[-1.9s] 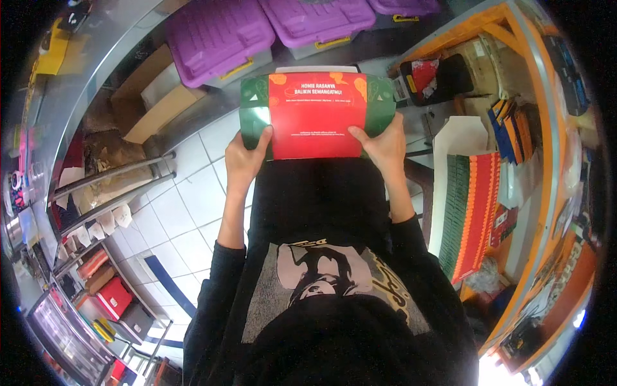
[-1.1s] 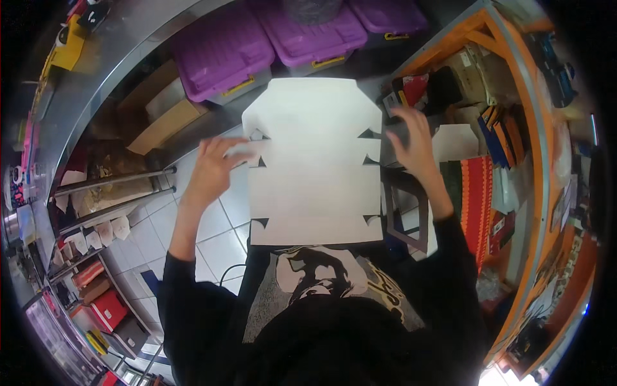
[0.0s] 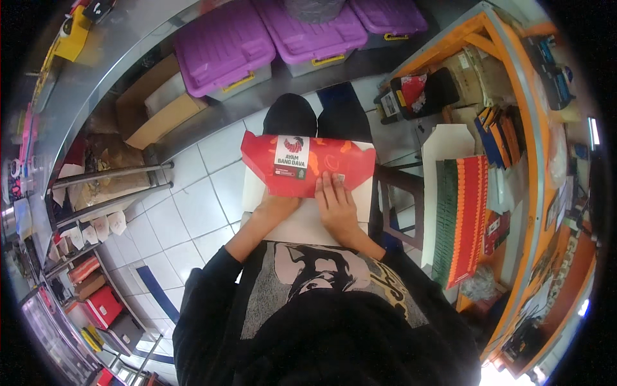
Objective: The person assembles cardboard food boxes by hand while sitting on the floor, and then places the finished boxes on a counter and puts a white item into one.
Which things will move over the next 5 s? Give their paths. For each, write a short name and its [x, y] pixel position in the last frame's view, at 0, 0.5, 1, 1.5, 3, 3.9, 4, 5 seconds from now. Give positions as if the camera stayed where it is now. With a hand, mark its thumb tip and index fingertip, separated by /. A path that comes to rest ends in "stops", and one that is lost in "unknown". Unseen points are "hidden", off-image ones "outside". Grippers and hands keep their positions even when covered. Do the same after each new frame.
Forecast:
stack of flat cardboard box blanks: [308, 185] [306, 187] [320, 185] [349, 162] [476, 204] stops
red and green cardboard food box: hidden hidden hidden hidden [462, 142] [315, 112] [314, 113] [345, 206]
left hand: [300, 192]/[303, 175] [308, 190]/[306, 156] [283, 146]/[259, 101] [298, 165]/[292, 147] [429, 131]/[432, 112] [317, 101]/[319, 85] [318, 102]/[319, 87] [345, 218]/[352, 189]
right hand: [326, 198]/[321, 180] [318, 203]/[320, 187] [374, 194]/[409, 171] [392, 194]/[405, 180] [444, 236]/[468, 205] [357, 183]/[358, 165] [356, 182]/[358, 164] [349, 188]/[336, 166]

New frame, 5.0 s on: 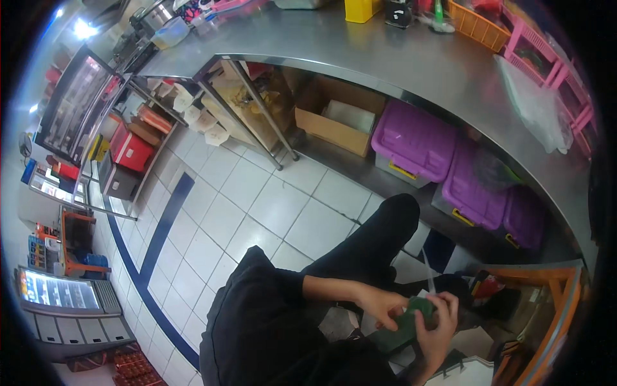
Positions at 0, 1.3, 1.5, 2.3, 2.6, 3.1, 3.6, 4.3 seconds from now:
red and green cardboard food box: [405, 323] [464, 287] [448, 275] [419, 296] [418, 295] [462, 230] [461, 277] [449, 274]
left hand: [395, 329]/[413, 317] [408, 304]/[441, 276] [408, 314]/[424, 303] [402, 298]/[395, 304] [404, 302]/[400, 305] [433, 249]/[436, 227] [435, 254]/[443, 242] [430, 291]/[447, 277]
right hand: [421, 316]/[430, 298] [490, 323]/[497, 307] [482, 290]/[495, 286] [421, 297]/[430, 293] [412, 305]/[416, 292] [419, 278]/[440, 276] [438, 295]/[458, 291] [443, 306]/[466, 295]

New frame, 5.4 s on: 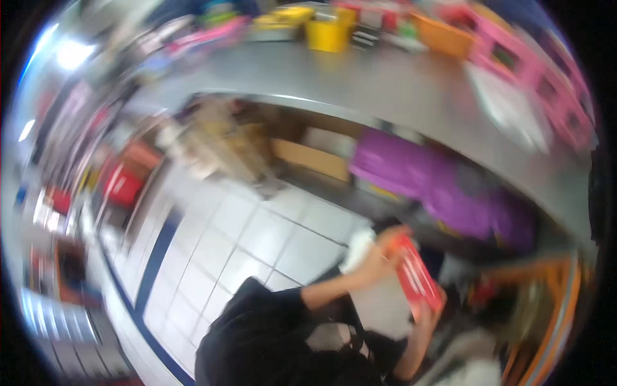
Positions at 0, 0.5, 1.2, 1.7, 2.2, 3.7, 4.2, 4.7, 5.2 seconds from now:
red and green cardboard food box: [405, 280] [399, 212] [398, 139] stops
red and green cardboard food box: hidden hidden hidden outside [471, 378] [443, 283] [389, 326] [391, 324] [403, 316]
left hand: [403, 250]/[404, 229] [383, 188]/[388, 188] [403, 194]/[400, 187] [408, 220]/[409, 205] [463, 367]/[469, 367] [442, 291]/[449, 278] [367, 351]/[381, 344] [366, 358]/[381, 352] [391, 314]/[403, 293]
right hand: [421, 300]/[433, 283] [484, 299]/[490, 290] outside outside outside [428, 317]/[449, 306] [396, 334]/[410, 316] [388, 343]/[401, 331] [368, 344]/[395, 319]

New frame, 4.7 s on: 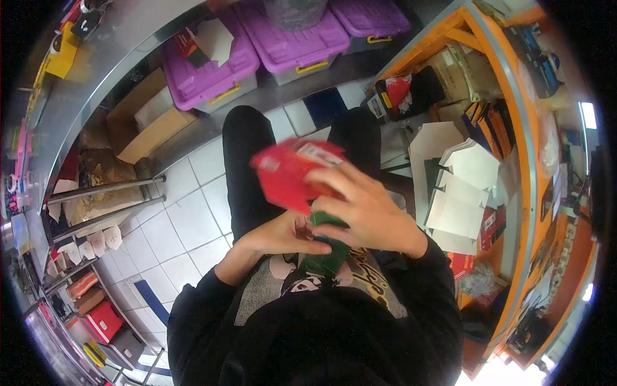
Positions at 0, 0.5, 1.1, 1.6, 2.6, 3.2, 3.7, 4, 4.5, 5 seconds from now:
red and green cardboard food box: [310, 203] [307, 187] [311, 155] [305, 192] [265, 123] [277, 143] [281, 133] [291, 130] [306, 147] [217, 42]
left hand: [325, 251]/[336, 232] [296, 196]/[289, 165] [319, 203]/[325, 188] [314, 203]/[313, 205] [255, 138]/[250, 120] [294, 165]/[279, 135] [328, 172]/[323, 152] [338, 179]/[338, 150] [266, 127]/[255, 99] [179, 42]/[201, 43]
right hand: [323, 224]/[321, 204] [305, 243]/[295, 201] [352, 133]/[365, 105] [355, 221]/[357, 205] [301, 187]/[309, 171] [320, 183]/[313, 169] [330, 165]/[335, 132] [348, 167]/[353, 129] [345, 135]/[345, 110] [472, 187]/[488, 191]

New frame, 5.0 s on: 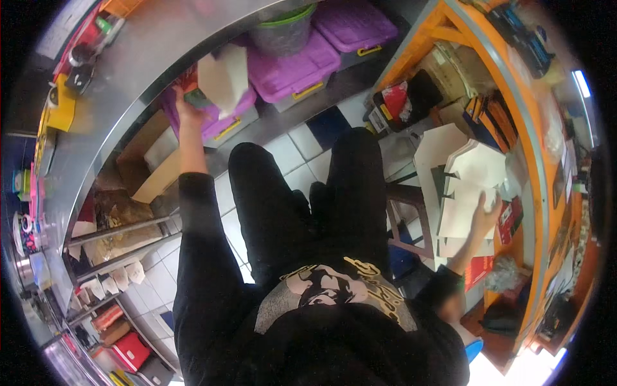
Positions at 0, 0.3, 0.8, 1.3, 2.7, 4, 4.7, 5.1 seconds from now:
red and green cardboard food box: hidden hidden [471, 206] [484, 196] [316, 187] [322, 193] [316, 196] [331, 195]
left hand: [178, 86]/[200, 83] [228, 136]/[242, 131] [222, 154]/[238, 152] [310, 162]/[320, 152] [340, 210]/[329, 179] [291, 260]/[306, 207] [327, 228]/[325, 219] [326, 218]/[324, 219]
right hand: [481, 192]/[498, 193] [472, 236]/[491, 258] [477, 240]/[491, 253] [502, 240]/[506, 240] [337, 232]/[362, 194] [359, 207]/[366, 173] [360, 214]/[364, 200] [341, 197]/[343, 188]

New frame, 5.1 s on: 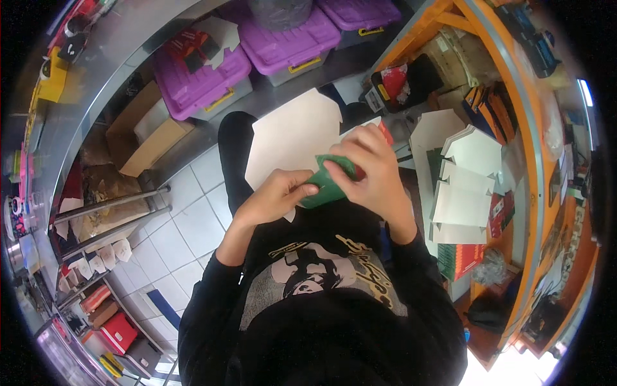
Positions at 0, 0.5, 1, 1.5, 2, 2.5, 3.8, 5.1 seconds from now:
red and green cardboard food box: [323, 164] [305, 125] [280, 136] [275, 147] [271, 126] [280, 128] [227, 42] [239, 57]
left hand: [316, 189]/[315, 190] [290, 153]/[293, 147] [257, 135]/[257, 117] [288, 163]/[273, 134] [310, 170]/[304, 151] [311, 174]/[300, 141] [206, 66]/[212, 66] [221, 49]/[215, 39]
right hand: [335, 165]/[337, 155] [326, 171]/[327, 143] [313, 180]/[329, 165] [315, 186]/[310, 167] [316, 168]/[317, 121] [350, 156]/[337, 126] [460, 208]/[485, 223] [529, 237]/[533, 239]

